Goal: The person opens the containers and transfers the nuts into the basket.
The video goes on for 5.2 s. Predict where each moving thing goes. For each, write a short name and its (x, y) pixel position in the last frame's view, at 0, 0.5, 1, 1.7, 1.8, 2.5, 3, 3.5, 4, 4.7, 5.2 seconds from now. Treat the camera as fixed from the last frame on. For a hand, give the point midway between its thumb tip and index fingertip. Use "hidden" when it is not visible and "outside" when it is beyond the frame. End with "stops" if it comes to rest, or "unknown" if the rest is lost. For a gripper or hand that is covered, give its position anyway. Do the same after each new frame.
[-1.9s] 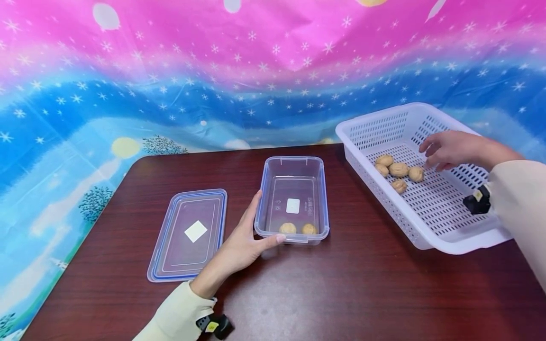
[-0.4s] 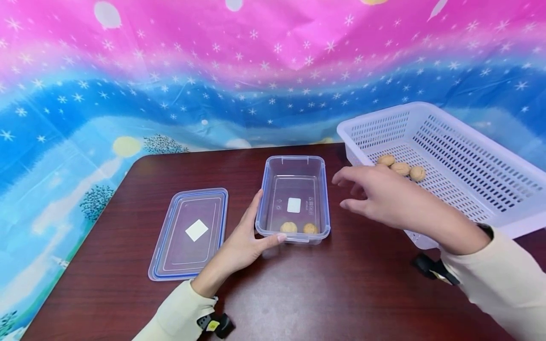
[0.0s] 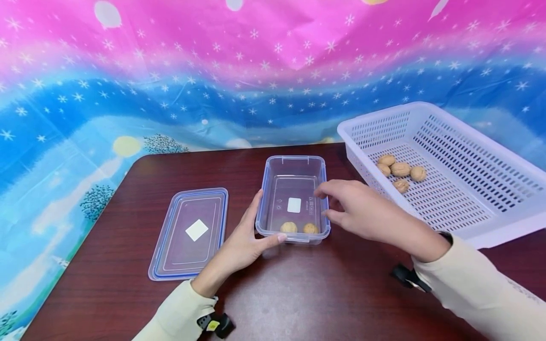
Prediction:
pale walnut: (288, 228) (288, 228) (288, 228) (288, 228) (288, 228) (288, 228) (286, 226) (285, 225) (286, 225) (284, 216) (303, 202)
right hand: (320, 207) (298, 218) (284, 224) (282, 232) (283, 233) (284, 236) (285, 234) (284, 232) (286, 228) (282, 217) (302, 201)

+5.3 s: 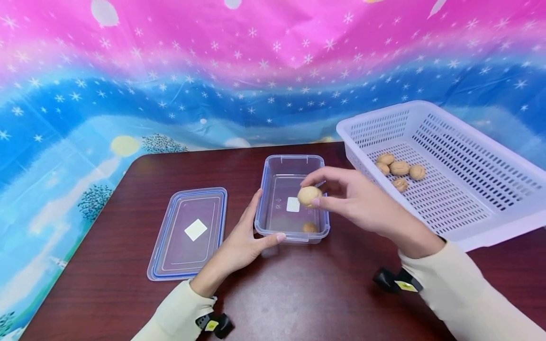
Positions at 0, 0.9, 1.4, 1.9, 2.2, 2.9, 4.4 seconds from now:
pale walnut: (310, 196) (402, 149) (418, 133) (427, 146) (430, 153) (423, 182) (416, 185)
right hand: (307, 196) (407, 146) (424, 128) (432, 143) (435, 151) (425, 181) (411, 159)

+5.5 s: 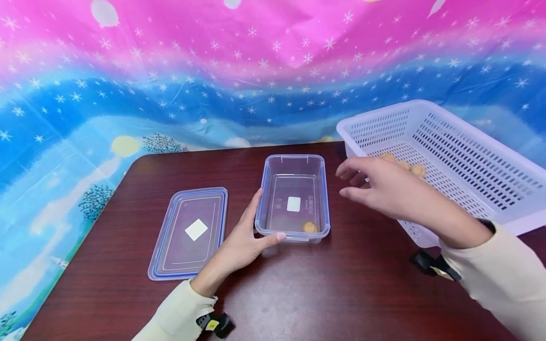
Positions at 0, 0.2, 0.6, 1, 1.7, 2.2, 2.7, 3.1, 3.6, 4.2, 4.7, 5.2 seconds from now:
small tan walnut: (310, 227) (310, 227) (310, 227) (310, 227) (310, 227) (310, 227) (301, 227) (298, 226) (292, 224) (299, 214) (343, 198) (399, 187)
right hand: (341, 184) (324, 190) (306, 197) (288, 210) (285, 220) (285, 222) (288, 227) (287, 227) (292, 230) (297, 218) (336, 200) (396, 186)

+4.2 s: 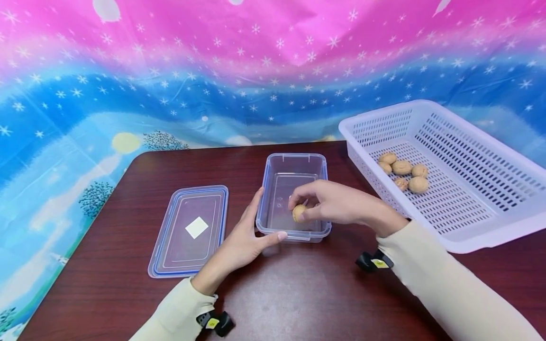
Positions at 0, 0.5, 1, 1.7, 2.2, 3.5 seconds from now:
small tan walnut: (300, 213) (345, 198) (402, 188) (428, 199) (425, 203) (424, 206)
right hand: (298, 217) (339, 199) (399, 187) (422, 196) (422, 203) (426, 207)

